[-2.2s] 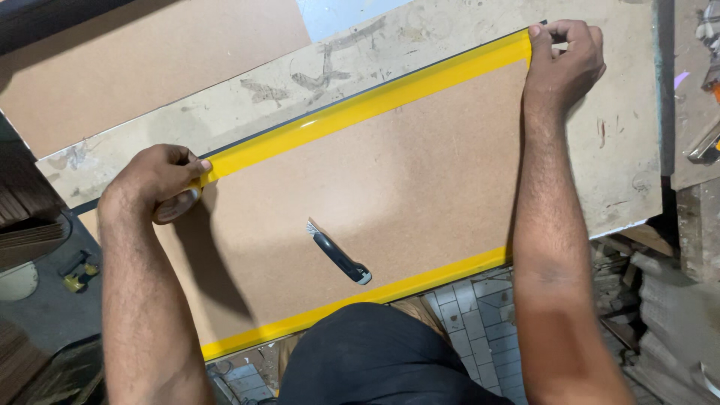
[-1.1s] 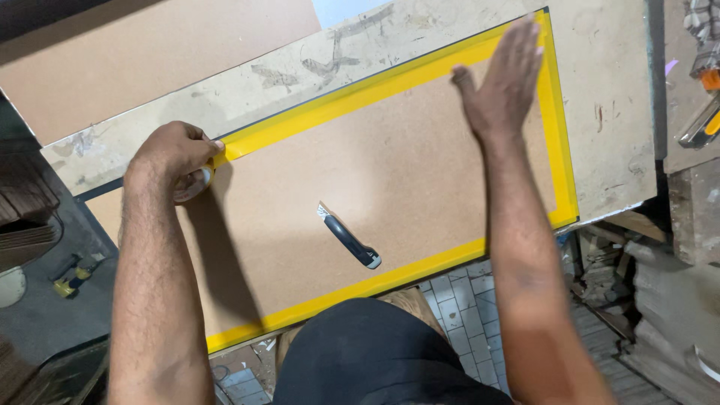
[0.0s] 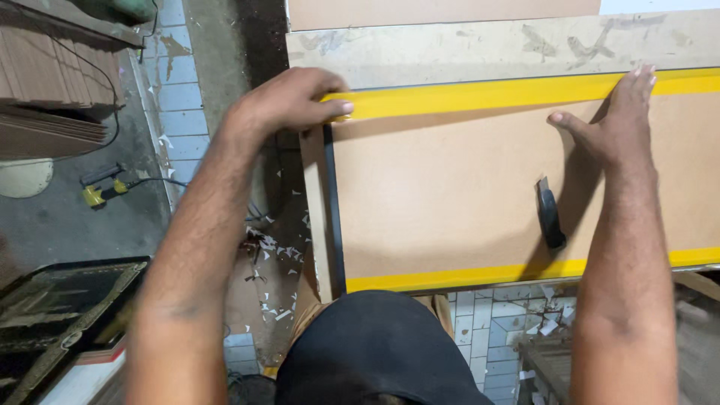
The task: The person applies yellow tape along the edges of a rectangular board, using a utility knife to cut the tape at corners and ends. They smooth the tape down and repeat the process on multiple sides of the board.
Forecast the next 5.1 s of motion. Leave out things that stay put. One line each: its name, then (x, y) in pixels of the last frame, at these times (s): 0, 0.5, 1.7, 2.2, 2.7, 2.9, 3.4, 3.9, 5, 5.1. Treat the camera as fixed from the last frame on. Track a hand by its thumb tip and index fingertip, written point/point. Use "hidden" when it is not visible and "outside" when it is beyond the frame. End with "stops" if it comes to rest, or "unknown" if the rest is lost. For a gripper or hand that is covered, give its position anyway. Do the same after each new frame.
yellow tape roll: (321, 113) (282, 127) (288, 120) (285, 128) (286, 132) (290, 133) (308, 120) (308, 119) (305, 299) (309, 305)
black utility knife: (549, 215) (549, 215) (549, 215) (549, 215) (466, 167) (345, 133) (325, 121) (349, 96) (375, 195) (355, 240)
left hand: (352, 108)/(347, 97) (317, 107)/(309, 116) (323, 98)/(313, 109) (321, 104)/(310, 112) (321, 105)/(311, 114) (322, 104)/(310, 111) (325, 104)/(316, 111) (323, 102)/(314, 107) (308, 287)/(310, 280) (313, 291)/(314, 285)
right hand: (553, 121)/(637, 66) (550, 127)/(639, 69) (331, 148)/(404, 92) (391, 164)/(437, 116) (463, 180)/(465, 176) (348, 143)/(363, 144) (324, 129)/(344, 138) (326, 101)/(366, 104) (371, 188)/(381, 160) (351, 232)/(348, 199)

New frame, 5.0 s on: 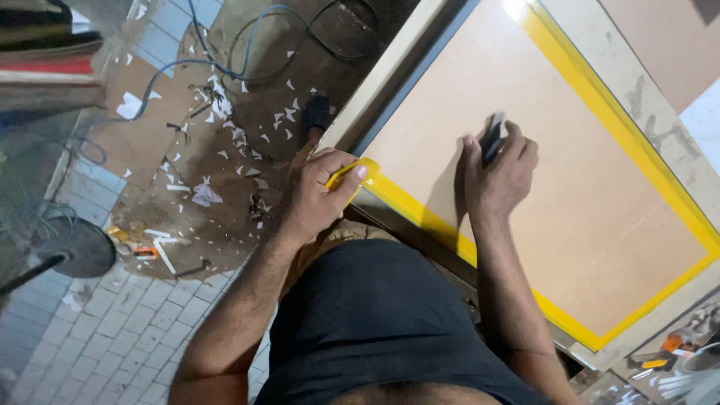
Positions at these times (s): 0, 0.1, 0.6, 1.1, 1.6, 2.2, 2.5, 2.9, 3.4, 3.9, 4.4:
yellow tape roll: (343, 178) (341, 186) (333, 199) (300, 201) (300, 199) (301, 200) (304, 197) (306, 193) (306, 189) stops
black utility knife: (492, 139) (469, 157) (413, 170) (413, 170) (413, 170) (413, 170) (413, 170) (413, 170) (409, 147) (296, 183) (296, 192)
left hand: (361, 168)/(361, 165) (363, 175)/(360, 172) (347, 197)/(344, 180) (311, 194)/(306, 195) (310, 187)/(313, 187) (309, 180)/(313, 185) (311, 175)/(311, 191) (313, 171)/(311, 186) (312, 172)/(311, 183) (311, 168)/(315, 176) (312, 164)/(315, 173)
right hand: (466, 136)/(506, 119) (434, 154)/(475, 123) (353, 177)/(364, 174) outside outside outside outside (407, 65)/(467, 22) (402, 146)/(456, 116) (331, 189)/(331, 165) (333, 195)/(324, 168)

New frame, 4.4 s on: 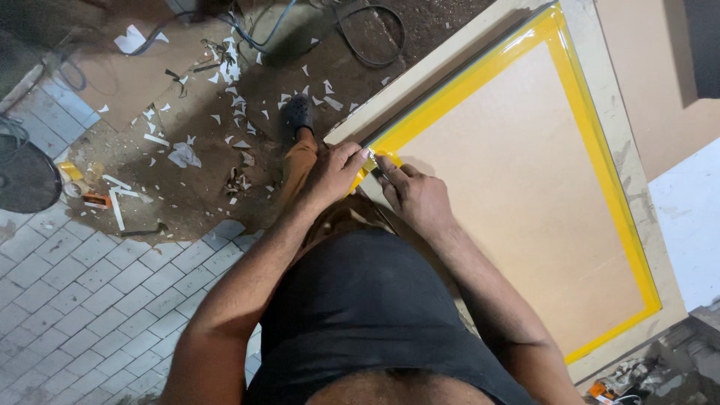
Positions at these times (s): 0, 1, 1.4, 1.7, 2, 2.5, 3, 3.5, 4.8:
yellow tape roll: (358, 175) (358, 151) (364, 153) (384, 153) (411, 151) (470, 151) (463, 181) (490, 239) (472, 138)
black utility knife: (381, 173) (466, 169) (617, 161) (638, 171) (561, 199) (520, 298) (569, 310) (544, 291) outside
left hand: (366, 151)/(362, 161) (363, 152)/(359, 141) (375, 147)/(370, 136) (398, 150)/(392, 138) (428, 148)/(425, 136) (484, 157)/(475, 148) (473, 187)/(469, 172) (498, 244)/(495, 229) (491, 157)/(487, 130)
right hand: (384, 186)/(381, 157) (459, 164)/(456, 155) (638, 144)/(618, 151) (667, 163)/(661, 162) (567, 200)/(583, 185) (530, 303)/(525, 287) (590, 320)/(592, 314) (563, 308)/(551, 303) outside

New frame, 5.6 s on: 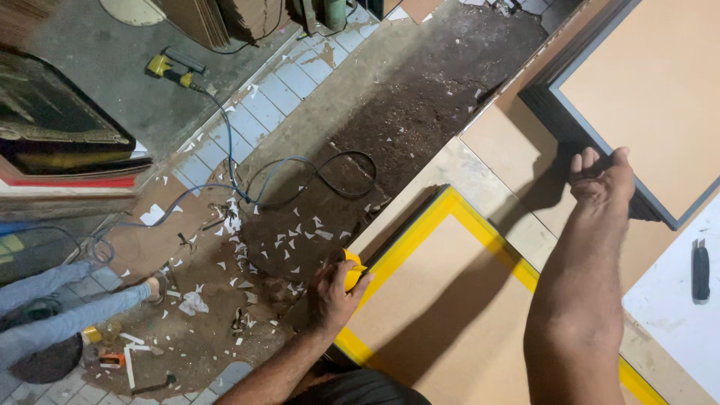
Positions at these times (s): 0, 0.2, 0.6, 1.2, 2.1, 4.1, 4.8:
yellow tape roll: (349, 270) (356, 268) (356, 269) (366, 303) (321, 304) hidden outside
black-framed rectangular board: (658, 101) (668, 105) (661, 197) (508, 362) outside outside outside
left hand: (371, 274)/(355, 263) (376, 274)/(360, 261) (379, 281)/(368, 275) (388, 313)/(391, 307) (344, 323)/(319, 290) unknown
right hand: (632, 149)/(602, 152) (627, 170)/(603, 168) (557, 342)/(540, 329) outside outside outside outside

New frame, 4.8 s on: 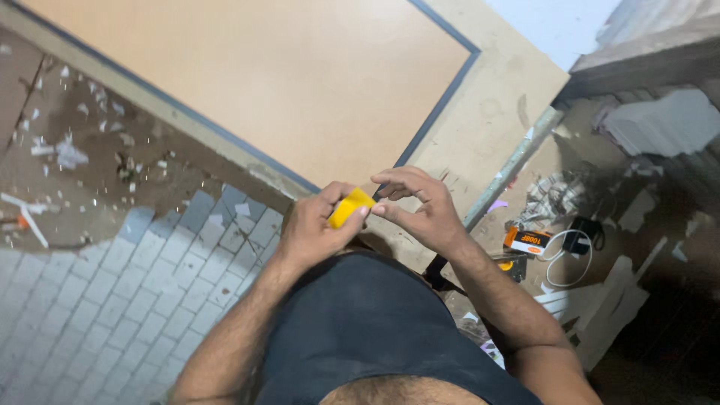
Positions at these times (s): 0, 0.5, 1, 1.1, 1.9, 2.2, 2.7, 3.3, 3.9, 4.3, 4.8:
yellow tape roll: (350, 209) (330, 209) (310, 230) (311, 228) (319, 210) (324, 205) (327, 198) (329, 212) (331, 199) (338, 195) (341, 190)
black utility knife: hidden hidden hidden hidden hidden hidden hidden hidden (441, 71) (358, 176) (381, 168)
left hand: (359, 211)/(354, 194) (344, 208)/(331, 180) (324, 216)/(316, 213) (324, 214)/(319, 217) (330, 197)/(327, 205) (334, 192)/(329, 198) (338, 184)/(334, 193) (338, 196)/(335, 205) (340, 186)/(336, 193) (341, 175)/(337, 185) (347, 168)/(344, 175)
right hand: (376, 210)/(376, 182) (393, 151)/(395, 151) (457, 43)/(464, 44) (455, 42)/(463, 42) (466, 39)/(488, 17) (350, 202)/(343, 156) outside outside (433, 64)/(427, 62) (356, 184)/(370, 178) (365, 180)/(388, 178)

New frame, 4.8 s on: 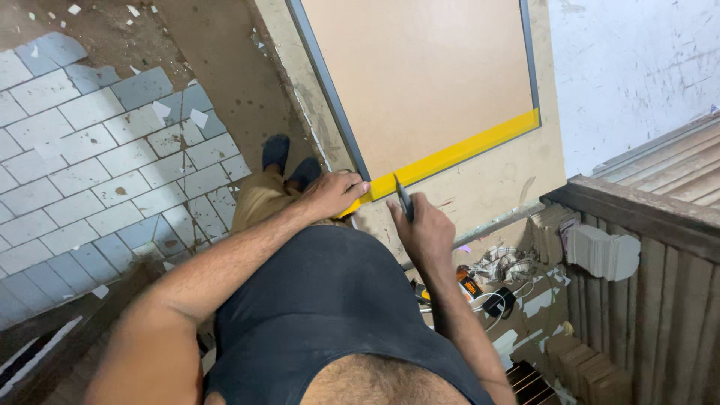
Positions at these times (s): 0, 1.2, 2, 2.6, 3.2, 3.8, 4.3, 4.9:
yellow tape roll: (350, 204) (392, 183) outside outside outside (269, 75) outside outside
black utility knife: (404, 199) (414, 209) (415, 232) (416, 233) (383, 228) (365, 215) (402, 221) (394, 218)
left hand: (366, 186)/(356, 189) (402, 197)/(404, 185) outside outside outside (277, 82)/(272, 68) outside outside
right hand: (388, 207)/(409, 212) (402, 194)/(401, 197) (414, 217)/(415, 221) (415, 218)/(422, 227) (387, 226)/(426, 229) (366, 213)/(413, 223) (387, 222)/(421, 222) (377, 219)/(421, 223)

